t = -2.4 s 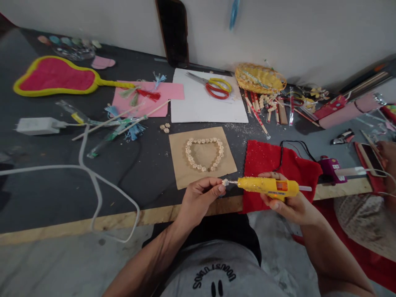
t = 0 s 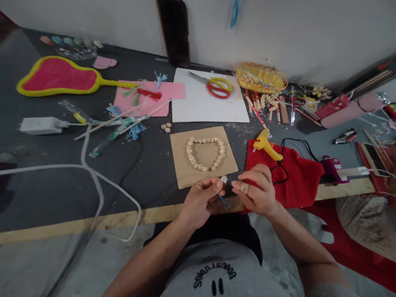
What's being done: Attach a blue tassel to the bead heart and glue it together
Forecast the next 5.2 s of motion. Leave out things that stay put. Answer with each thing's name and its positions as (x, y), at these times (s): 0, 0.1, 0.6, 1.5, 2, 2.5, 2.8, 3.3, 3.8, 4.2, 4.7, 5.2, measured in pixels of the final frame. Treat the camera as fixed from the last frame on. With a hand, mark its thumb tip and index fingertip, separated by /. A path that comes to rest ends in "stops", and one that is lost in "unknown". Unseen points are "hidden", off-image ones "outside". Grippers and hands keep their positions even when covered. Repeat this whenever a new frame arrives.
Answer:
blue tassel with cream flower bead: (223, 193) (223, 194) (227, 188) (229, 185) (229, 184) (229, 184) (231, 184) (229, 189) (216, 191) (216, 185) (220, 183) (223, 183)
left hand: (226, 183)/(222, 189) (227, 184)/(223, 190) (228, 188)/(225, 189) (230, 189)/(226, 195) (229, 190)/(226, 196) (232, 191)/(229, 192) (229, 191)/(228, 184) (230, 192)/(231, 194) (207, 207)/(214, 195) (204, 196)/(212, 183) (211, 190)/(217, 180) (221, 186)/(224, 180)
right hand: (235, 185)/(231, 186) (237, 183)/(234, 176) (228, 188)/(226, 183) (230, 186)/(228, 183) (230, 184)/(228, 183) (232, 184)/(228, 182) (232, 184)/(229, 181) (229, 193)/(228, 185) (222, 184)/(219, 182) (221, 186)/(216, 182) (225, 183)/(219, 180) (226, 185)/(221, 178)

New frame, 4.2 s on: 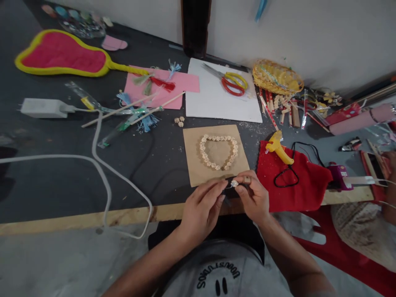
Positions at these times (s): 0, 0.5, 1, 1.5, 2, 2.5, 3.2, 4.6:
blue tassel with cream flower bead: (233, 185) (236, 183) (239, 184) stops
left hand: (220, 196)/(229, 183) (227, 189)/(232, 180) (238, 187)/(240, 181) (243, 185)/(243, 185) (241, 193)/(243, 184) (227, 192)/(236, 183) (228, 193)/(240, 184) (227, 194)/(243, 189)
right hand: (237, 186)/(233, 182) (241, 183)/(235, 180) (242, 186)/(238, 179) (243, 186)/(239, 180) (244, 186)/(242, 181) (240, 187)/(241, 184) (242, 188)/(242, 184) (249, 184)/(244, 183)

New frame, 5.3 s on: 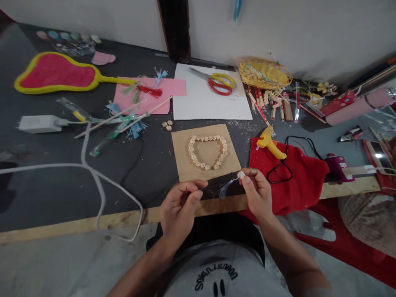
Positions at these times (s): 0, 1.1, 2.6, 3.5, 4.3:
blue tassel with cream flower bead: (229, 184) (211, 198) (212, 198) (217, 198) (218, 197)
left hand: (198, 189)/(195, 193) (204, 218)/(205, 227) (206, 196)/(205, 199) (206, 183)/(213, 176) (205, 188)/(210, 185)
right hand: (242, 176)/(240, 175) (212, 178)/(216, 178) (225, 184)/(222, 179) (225, 189)/(225, 188) (225, 187)/(225, 186)

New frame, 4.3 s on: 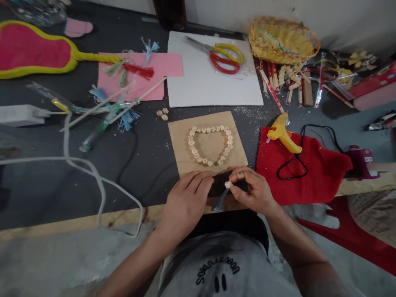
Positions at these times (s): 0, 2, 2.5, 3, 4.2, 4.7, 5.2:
left hand: (207, 186)/(213, 182) (141, 236)/(145, 242) (133, 213)/(149, 204) (155, 194)/(160, 196) (199, 194)/(213, 183) (203, 191)/(211, 183) (204, 195)/(212, 184)
right hand: (230, 187)/(230, 185) (228, 187)/(229, 186) (228, 188)/(228, 185) (228, 186)/(228, 186) (224, 178)/(223, 178) (219, 171)/(220, 171) (218, 171)/(216, 169)

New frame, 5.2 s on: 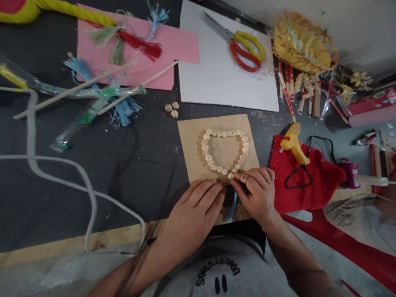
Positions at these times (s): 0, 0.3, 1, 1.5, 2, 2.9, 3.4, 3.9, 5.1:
blue tassel with cream flower bead: (234, 202) (234, 203) (234, 203) (234, 203) (234, 203) (234, 203) (236, 202) (235, 197) (243, 201)
left hand: (217, 205)/(225, 193) (217, 204)/(225, 193) (217, 204)/(224, 193) (217, 203)/(225, 192) (218, 202)/(225, 191) (216, 202)/(225, 192) (223, 190)/(238, 179) (217, 185)/(235, 174) (216, 184)/(237, 173)
right hand: (233, 180)/(232, 178) (232, 180)/(232, 179) (233, 179)/(231, 179) (233, 180)/(234, 178) (232, 177)/(232, 177) (246, 185)/(243, 181) (242, 208)/(237, 204) (240, 208)/(233, 206) (253, 225)/(257, 224)

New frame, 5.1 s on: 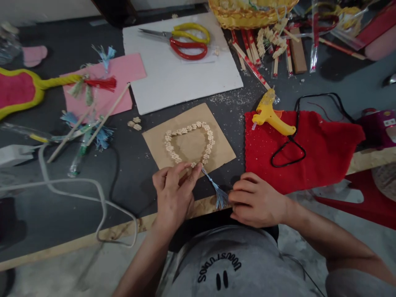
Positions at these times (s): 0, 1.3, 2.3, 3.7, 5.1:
left hand: (185, 179)/(203, 164) (184, 209)/(195, 205) (131, 201)/(130, 188) (184, 165)/(194, 164) (177, 181)/(184, 176)
right hand: (230, 213)/(238, 212) (229, 180)/(229, 181) (267, 147)/(267, 138) (203, 165)/(203, 167) (224, 159)/(218, 160)

